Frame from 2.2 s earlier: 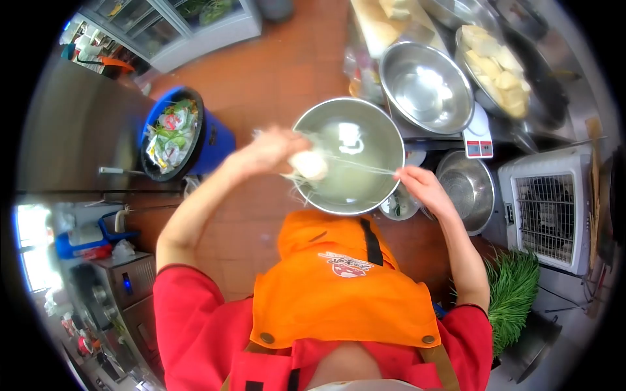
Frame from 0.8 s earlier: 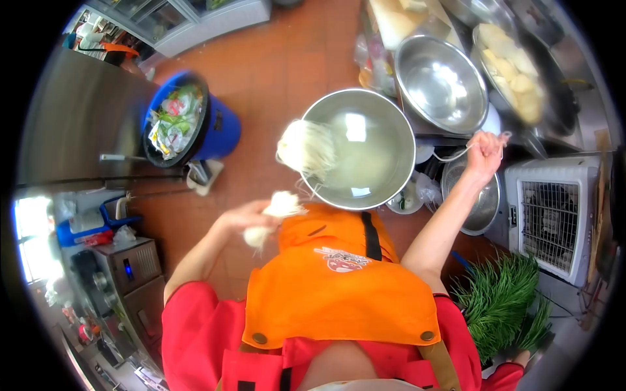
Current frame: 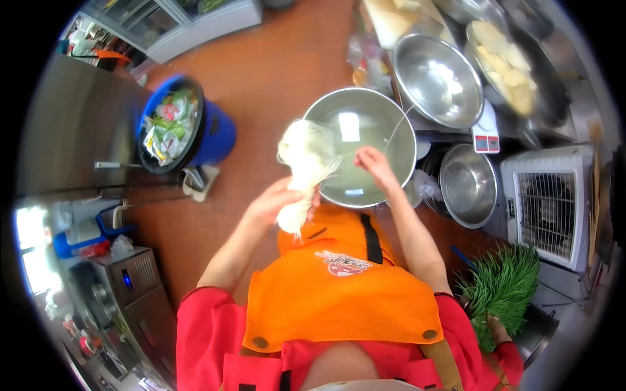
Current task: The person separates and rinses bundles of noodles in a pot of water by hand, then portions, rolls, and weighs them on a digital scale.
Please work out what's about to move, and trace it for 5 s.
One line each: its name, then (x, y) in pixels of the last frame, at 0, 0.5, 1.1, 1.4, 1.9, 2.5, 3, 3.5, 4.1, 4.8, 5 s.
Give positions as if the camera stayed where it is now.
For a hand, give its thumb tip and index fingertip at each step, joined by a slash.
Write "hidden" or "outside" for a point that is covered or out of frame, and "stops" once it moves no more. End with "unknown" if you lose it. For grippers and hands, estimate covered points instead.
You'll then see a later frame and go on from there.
rolled white noodle bundle: (298, 200) (335, 176) (434, 234) (411, 226) (398, 179) hidden hidden hidden hidden hidden hidden
large hank of loose white noodles: (304, 144) (304, 144) (304, 144) (304, 144) (304, 144) (304, 144) (304, 144) (305, 150) (305, 151) (288, 146) (294, 147)
left hand: (299, 192)/(317, 187) (338, 172)/(347, 172) (429, 248)/(429, 228) (394, 249)/(391, 240) (365, 233)/(361, 234) (285, 188)/(301, 197) (288, 168)/(301, 180) (268, 131)/(295, 140) (270, 126)/(298, 134) (262, 124)/(284, 133) (272, 131)/(288, 135)
right hand: (360, 152)/(355, 154) (361, 167)/(369, 156) (422, 238)/(428, 232) (407, 226)/(412, 224) (390, 186)/(402, 182) (416, 233)/(415, 230) (329, 188)/(324, 171) (296, 203)/(302, 191) (279, 193)/(279, 197) (280, 143)/(287, 144) (289, 139)/(293, 144)

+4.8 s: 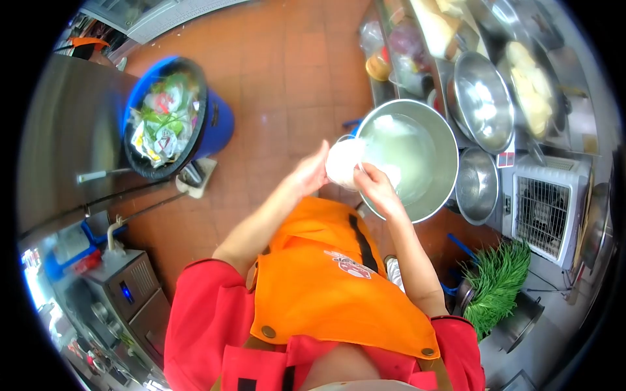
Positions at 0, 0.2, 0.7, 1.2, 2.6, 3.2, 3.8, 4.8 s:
large hank of loose white noodles: (346, 163) (357, 168) (383, 173) (394, 171) (398, 167) (395, 166) (347, 161) (359, 163)
rolled white noodle bundle: hidden hidden hidden hidden hidden hidden (472, 192) (507, 174)
left hand: (324, 141)/(346, 151) (345, 155)/(357, 157) (391, 176)/(391, 165) (406, 183)/(401, 159) (415, 181)/(411, 154) (409, 178)/(408, 154) (338, 166)/(339, 150) (344, 166)/(334, 146)
right hand: (355, 170)/(354, 166) (370, 169)/(365, 169) (397, 177)/(391, 174) (408, 185)/(411, 176) (417, 180)/(412, 171) (421, 180)/(415, 172) (510, 195)/(504, 196) (537, 172)/(530, 175)

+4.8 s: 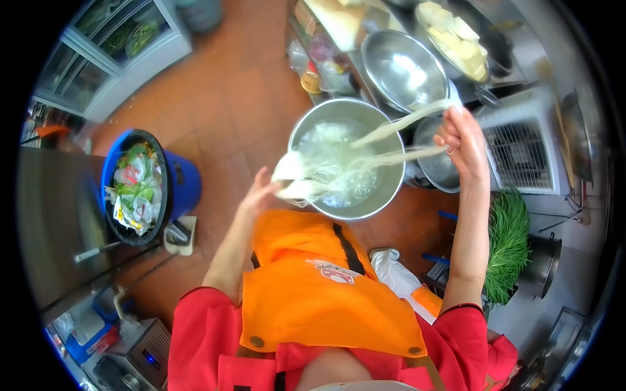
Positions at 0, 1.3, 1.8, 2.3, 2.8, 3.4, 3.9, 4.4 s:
large hank of loose white noodles: (301, 176) (313, 181) stops
rolled white noodle bundle: (421, 125) (401, 116) (398, 109) (424, 162) (440, 154) (446, 167) (436, 150) (432, 189)
left hand: (281, 183)/(272, 169) (432, 117)/(421, 122) (369, 73)/(363, 83) (401, 187)/(397, 181) (398, 189)/(393, 185) (423, 174)/(422, 170) (422, 174)/(418, 167) (429, 190)/(421, 177)
right hand: (454, 107)/(447, 115) (397, 163)/(389, 161) (432, 155)/(428, 164) (433, 137)/(423, 136) (482, 152)/(473, 145) (474, 161)/(455, 159) (436, 152)/(424, 150) (433, 175)/(414, 183)

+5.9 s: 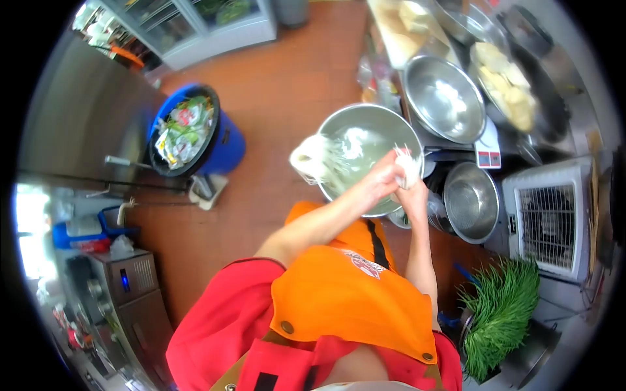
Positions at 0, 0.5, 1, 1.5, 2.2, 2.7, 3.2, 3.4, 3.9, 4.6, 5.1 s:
large hank of loose white noodles: (317, 159) (319, 168) (320, 158) (314, 159) (301, 160) (311, 159) (318, 155) stops
rolled white noodle bundle: (407, 169) (407, 177) (399, 189) (398, 190) (317, 166) (417, 183) (441, 173) (443, 175) (417, 178) (400, 191) (402, 186)
left hand: (406, 173)/(410, 152) (332, 154)/(329, 138) (305, 154)/(299, 147) (291, 155)/(289, 153) (289, 154)/(288, 158) (295, 152)/(296, 150) (421, 181)/(429, 172) (417, 170)/(414, 179) (409, 192)/(408, 186) (412, 167)/(409, 171) (421, 166)/(416, 171)
right hand: (393, 180)/(402, 168) (397, 182)/(396, 177) (390, 191)/(392, 183) (387, 193)/(390, 183) (307, 172)/(302, 163) (407, 191)/(405, 183) (431, 183)/(426, 174) (436, 183)/(431, 177) (426, 187)/(427, 178) (416, 199)/(417, 189) (415, 201)/(412, 180)

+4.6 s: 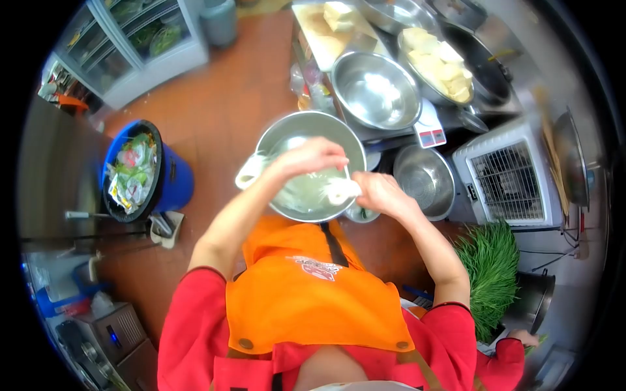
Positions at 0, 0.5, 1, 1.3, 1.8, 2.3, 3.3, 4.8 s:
rolled white noodle bundle: (342, 190) (341, 186) (374, 155) (349, 180) (359, 178) (358, 183) (354, 139) (426, 102)
left hand: (348, 165)/(346, 170) (356, 162)/(353, 168) (356, 169)/(355, 169) (359, 163)/(354, 163) (366, 157)/(361, 157) (371, 159)/(369, 160) (350, 152)/(357, 150) (359, 185)/(357, 181)
right hand: (360, 194)/(359, 184) (356, 197)/(350, 177) (369, 167)/(369, 150) (366, 183)/(358, 166) (373, 179)/(369, 161) (376, 181)/(376, 163) (355, 154)/(371, 140) (430, 112)/(433, 96)

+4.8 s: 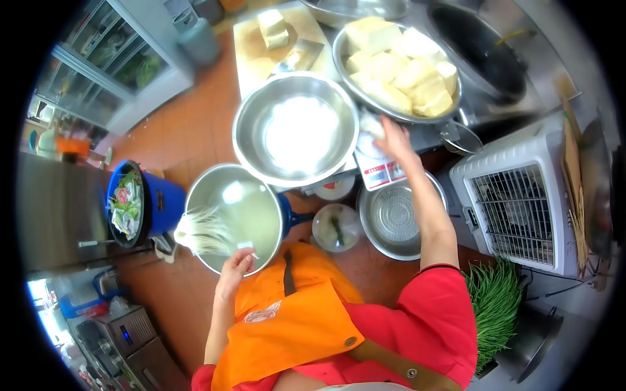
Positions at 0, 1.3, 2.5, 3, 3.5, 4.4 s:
rolled white noodle bundle: (371, 127) (371, 134) (374, 136) (374, 134) (395, 155) (281, 263)
left hand: (249, 258)/(253, 252) (261, 251)/(265, 247) (256, 256)/(260, 249) (248, 256)/(251, 249) (183, 238)/(184, 235) (172, 212)/(174, 213)
right hand: (376, 142)/(382, 117) (378, 145)/(378, 124) (377, 148)/(385, 121) (379, 145)/(380, 128) (393, 164)/(396, 156) (275, 277)/(281, 257)

